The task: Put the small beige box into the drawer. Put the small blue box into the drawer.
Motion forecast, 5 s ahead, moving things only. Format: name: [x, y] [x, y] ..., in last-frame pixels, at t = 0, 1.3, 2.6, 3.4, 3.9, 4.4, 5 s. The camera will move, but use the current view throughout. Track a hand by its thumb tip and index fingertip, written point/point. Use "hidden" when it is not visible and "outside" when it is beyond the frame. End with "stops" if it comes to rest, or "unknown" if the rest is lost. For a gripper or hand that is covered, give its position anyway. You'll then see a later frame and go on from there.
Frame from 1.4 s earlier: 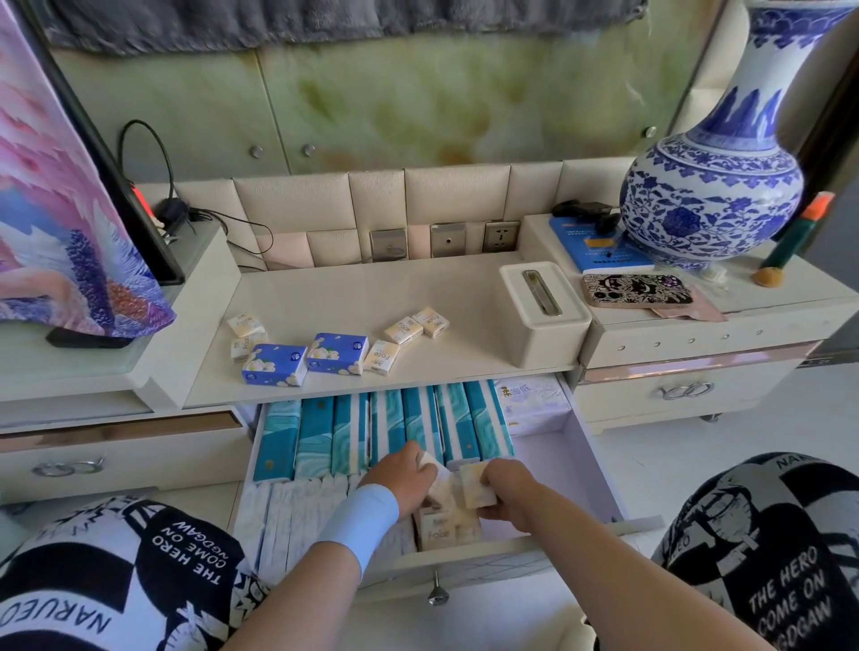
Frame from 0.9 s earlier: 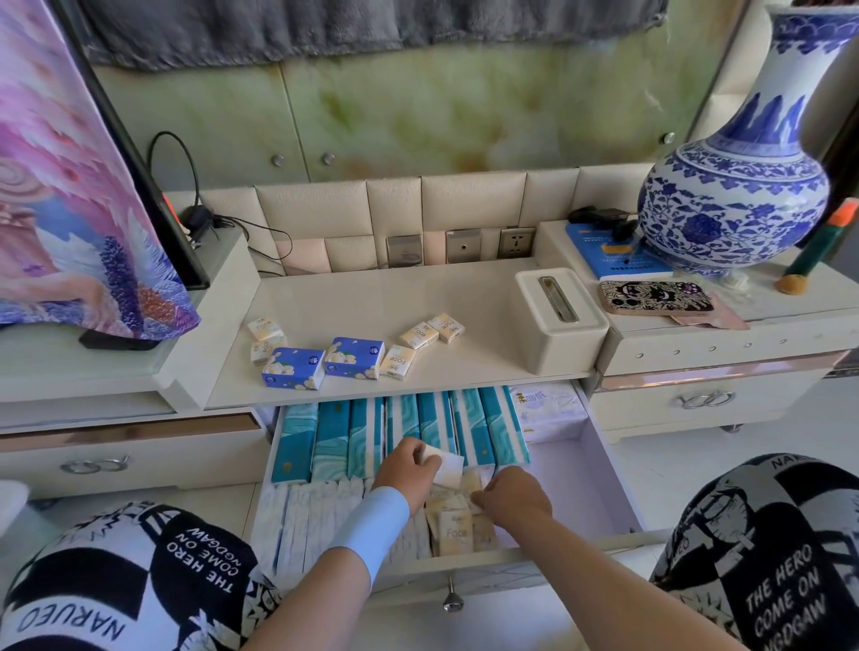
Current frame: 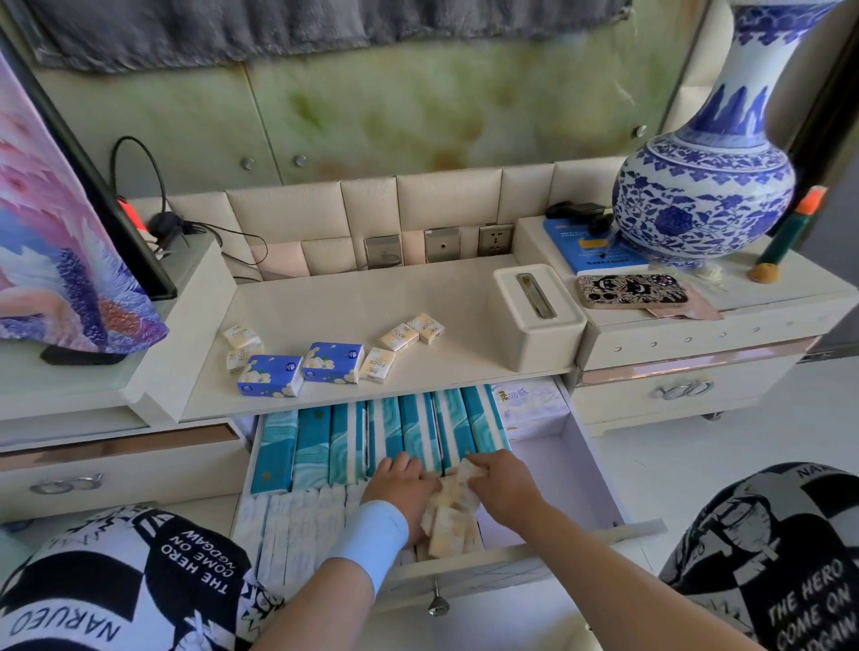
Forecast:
small beige box: [444, 493] [428, 498] [428, 496] [424, 503] stops
small beige box: [240, 337] [240, 337] [240, 337] [240, 337] [251, 342] [260, 347] [290, 315]
small beige box: [377, 365] [377, 365] [377, 365] [377, 365] [377, 365] [377, 350] [393, 348]
small beige box: [399, 337] [399, 337] [399, 337] [399, 337] [399, 337] [385, 321] [406, 321]
left hand: [422, 524]/[436, 483] [424, 511]/[427, 475] [432, 531]/[432, 480] [402, 436]/[405, 408] [246, 362]/[269, 327] [250, 359]/[269, 339] [289, 332]/[290, 309]
right hand: [475, 478]/[471, 458] [471, 475]/[467, 466] [469, 491]/[457, 470] [428, 416]/[418, 407] [366, 387]/[378, 331] [358, 371]/[364, 328] [378, 363]/[386, 331]

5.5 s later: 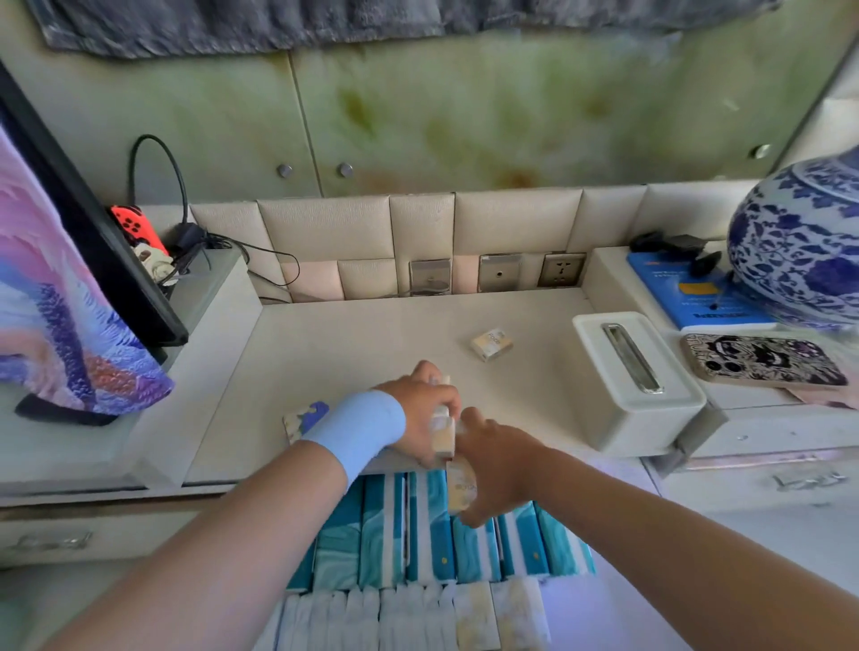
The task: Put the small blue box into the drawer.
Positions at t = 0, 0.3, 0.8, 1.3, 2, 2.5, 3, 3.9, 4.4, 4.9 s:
small blue box: [368, 418] [368, 418] [368, 418] [368, 418] [401, 450] outside outside stops
small beige box: [440, 403] [432, 474] [394, 530] [394, 530] [394, 530] [394, 530] [394, 530] [394, 530] [401, 535] [482, 513]
small beige box: [442, 436] [427, 525] [398, 604] stops
small beige box: [460, 485] [463, 538] [484, 586] [484, 586] [484, 586] [484, 586] [493, 596] [481, 571] [486, 542] [492, 512]
small beige box: [457, 429] [456, 473] [472, 498] [472, 498] [472, 498] [472, 498] [472, 498] [472, 498] [460, 501] [506, 506]
small beige box: [491, 344] [491, 344] [491, 344] [494, 359] [523, 474] [558, 615] outside hidden hidden hidden
left hand: [427, 460]/[452, 421] [412, 553]/[444, 512] [441, 423]/[448, 413] [438, 414]/[431, 375] [396, 463]/[416, 425] outside/[462, 614] [490, 630]/[492, 576] [478, 611]/[479, 548] [393, 556]/[412, 514] [500, 552]/[492, 477]
right hand: [463, 522]/[436, 452] [473, 590]/[438, 506] [474, 412]/[465, 387] [474, 375]/[477, 342] [481, 488]/[488, 448] outside/[539, 583] outside/[528, 616] [527, 565]/[539, 578] [463, 522]/[470, 494] [515, 514]/[500, 524]

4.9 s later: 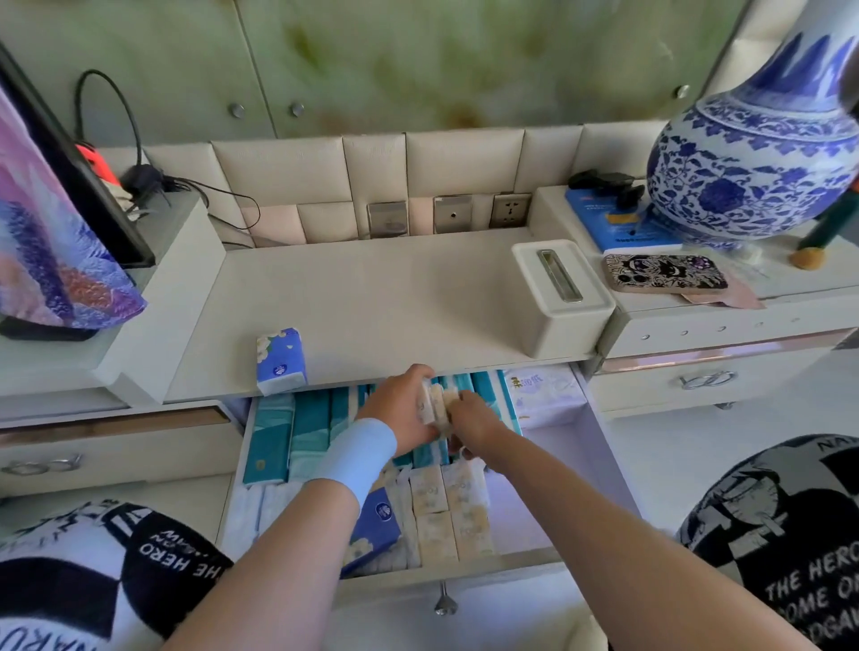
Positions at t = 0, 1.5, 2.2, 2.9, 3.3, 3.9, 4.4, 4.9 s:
small blue box: [369, 530] [369, 530] [369, 530] [369, 530] [359, 542] [420, 446] [445, 446] [445, 446]
small blue box: [281, 360] [281, 360] [285, 351] [359, 379] [370, 401] [353, 435] [350, 440] [398, 400]
small beige box: [427, 403] [528, 439] stops
small beige box: [384, 475] [384, 475] [384, 475] [384, 475] [384, 475] [384, 475] [417, 435] [452, 392]
small beige box: [438, 405] [536, 438] stops
small beige box: [451, 403] [546, 437] stops
left hand: [442, 431]/[437, 376] [488, 450]/[502, 415] [292, 366]/[272, 332] [367, 404]/[336, 346] [376, 416]/[361, 373] [356, 451]/[336, 407] [365, 439]/[335, 419] [401, 398]/[390, 369]
right hand: [457, 406]/[446, 417] [550, 464]/[548, 443] [369, 374]/[356, 353] [382, 441]/[370, 426] [389, 561]/[379, 505] [433, 454]/[445, 393] [367, 476]/[373, 431] [456, 403]/[456, 385]

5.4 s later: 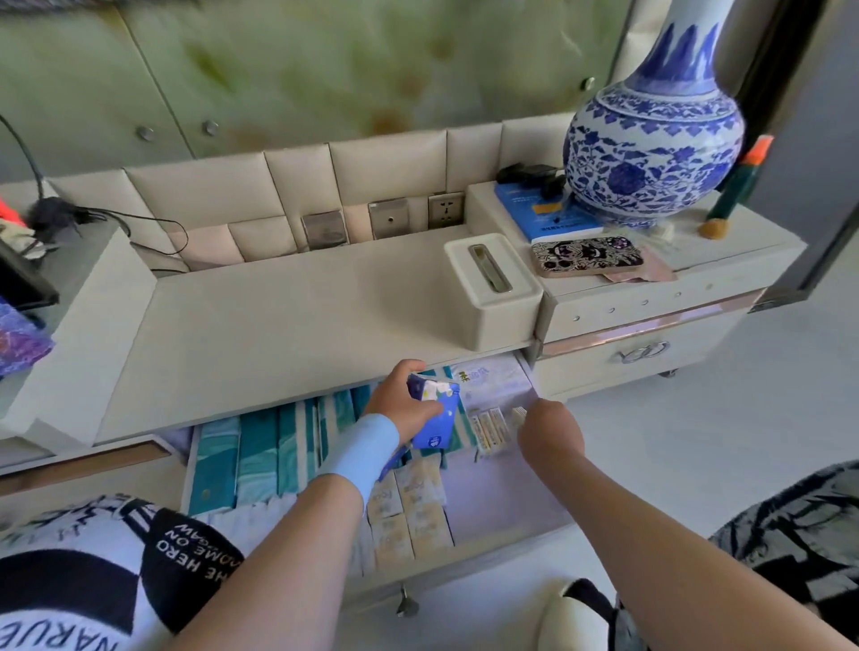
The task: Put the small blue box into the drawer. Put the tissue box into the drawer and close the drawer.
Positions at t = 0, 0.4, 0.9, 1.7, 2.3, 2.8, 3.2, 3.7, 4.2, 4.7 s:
small blue box: [395, 459] [395, 459] [395, 459] [417, 428] [439, 444] [459, 460] [468, 460] [476, 478] [458, 480] [450, 486]
small blue box: [434, 411] [434, 403] [435, 394] [478, 512] [473, 516] [463, 522] stops
left hand: [438, 405]/[430, 367] [434, 394]/[426, 361] [423, 397]/[413, 371] [424, 424]/[399, 396] [450, 450]/[446, 407] [470, 464]/[472, 419] [472, 469]/[457, 412] [450, 508]/[462, 496] [457, 508]/[447, 496] [451, 514]/[456, 452]
right hand: [541, 424]/[534, 417] [525, 434]/[523, 446] [433, 400]/[433, 379] [495, 495]/[470, 478] [490, 499]/[463, 492] [489, 465]/[473, 472] [459, 442]/[459, 458] [466, 482]/[474, 470] [441, 470]/[459, 481] [451, 495]/[458, 499]

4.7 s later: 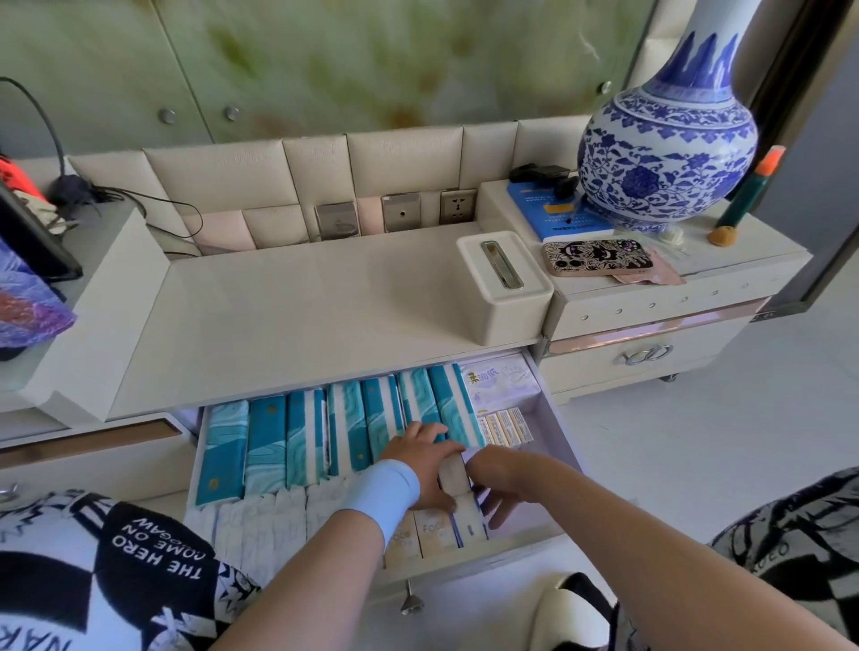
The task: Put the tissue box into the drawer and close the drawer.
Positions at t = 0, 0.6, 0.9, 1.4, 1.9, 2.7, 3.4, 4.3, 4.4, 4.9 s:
white tissue box: [505, 286] [505, 286] [497, 277] [479, 291] [459, 295] [518, 415] [544, 463] [545, 485] [546, 482] [540, 488]
left hand: [456, 502]/[462, 443] [472, 330]/[467, 302] [459, 311]/[448, 275] [460, 306]/[443, 281] [447, 329]/[435, 286] [479, 405]/[475, 367] [482, 443]/[490, 408] [493, 460]/[486, 449] [487, 445]/[485, 431] [479, 454]/[486, 447]
right hand: [457, 484]/[463, 489] [523, 316]/[507, 287] [513, 316]/[490, 293] [478, 316]/[491, 278] [502, 325]/[468, 279] [542, 445]/[509, 396] [559, 493]/[530, 444] [542, 432]/[560, 434] [546, 430]/[559, 438] [544, 436]/[556, 450]

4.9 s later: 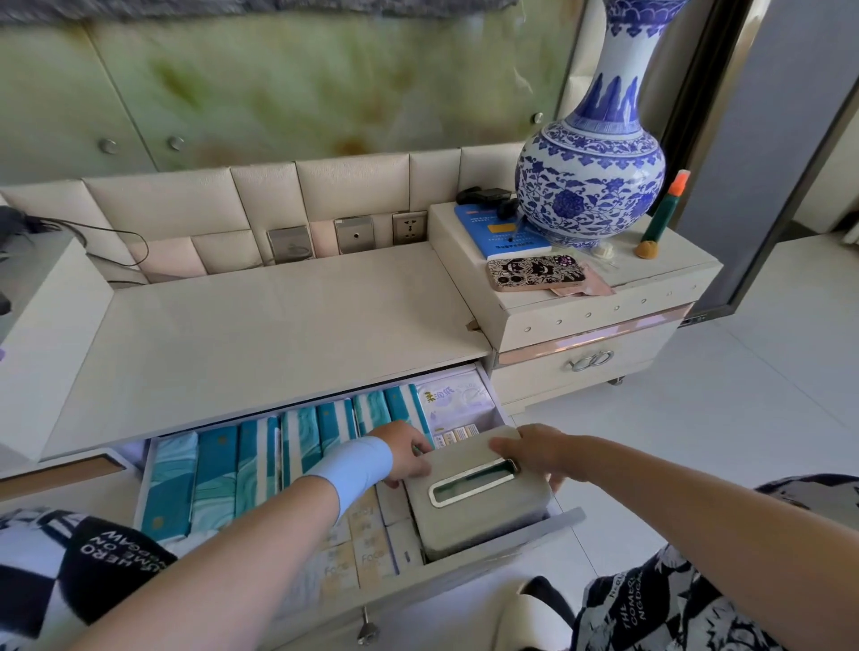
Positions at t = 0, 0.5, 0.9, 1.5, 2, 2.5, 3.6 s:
white drawer: [345, 510] [345, 510] [345, 510] [345, 510] [345, 510] [337, 476] [319, 414]
left hand: [430, 465]/[438, 458] [435, 514]/[445, 450] [429, 479]/[446, 452] [438, 529]/[448, 455] [432, 532]/[427, 470] [398, 550]/[407, 474] [294, 425]/[303, 444]
right hand: [491, 443]/[505, 456] [507, 483]/[484, 453] [503, 482]/[482, 445] [510, 477]/[491, 448] [465, 550]/[436, 460] [465, 528]/[428, 442] [415, 419]/[401, 424]

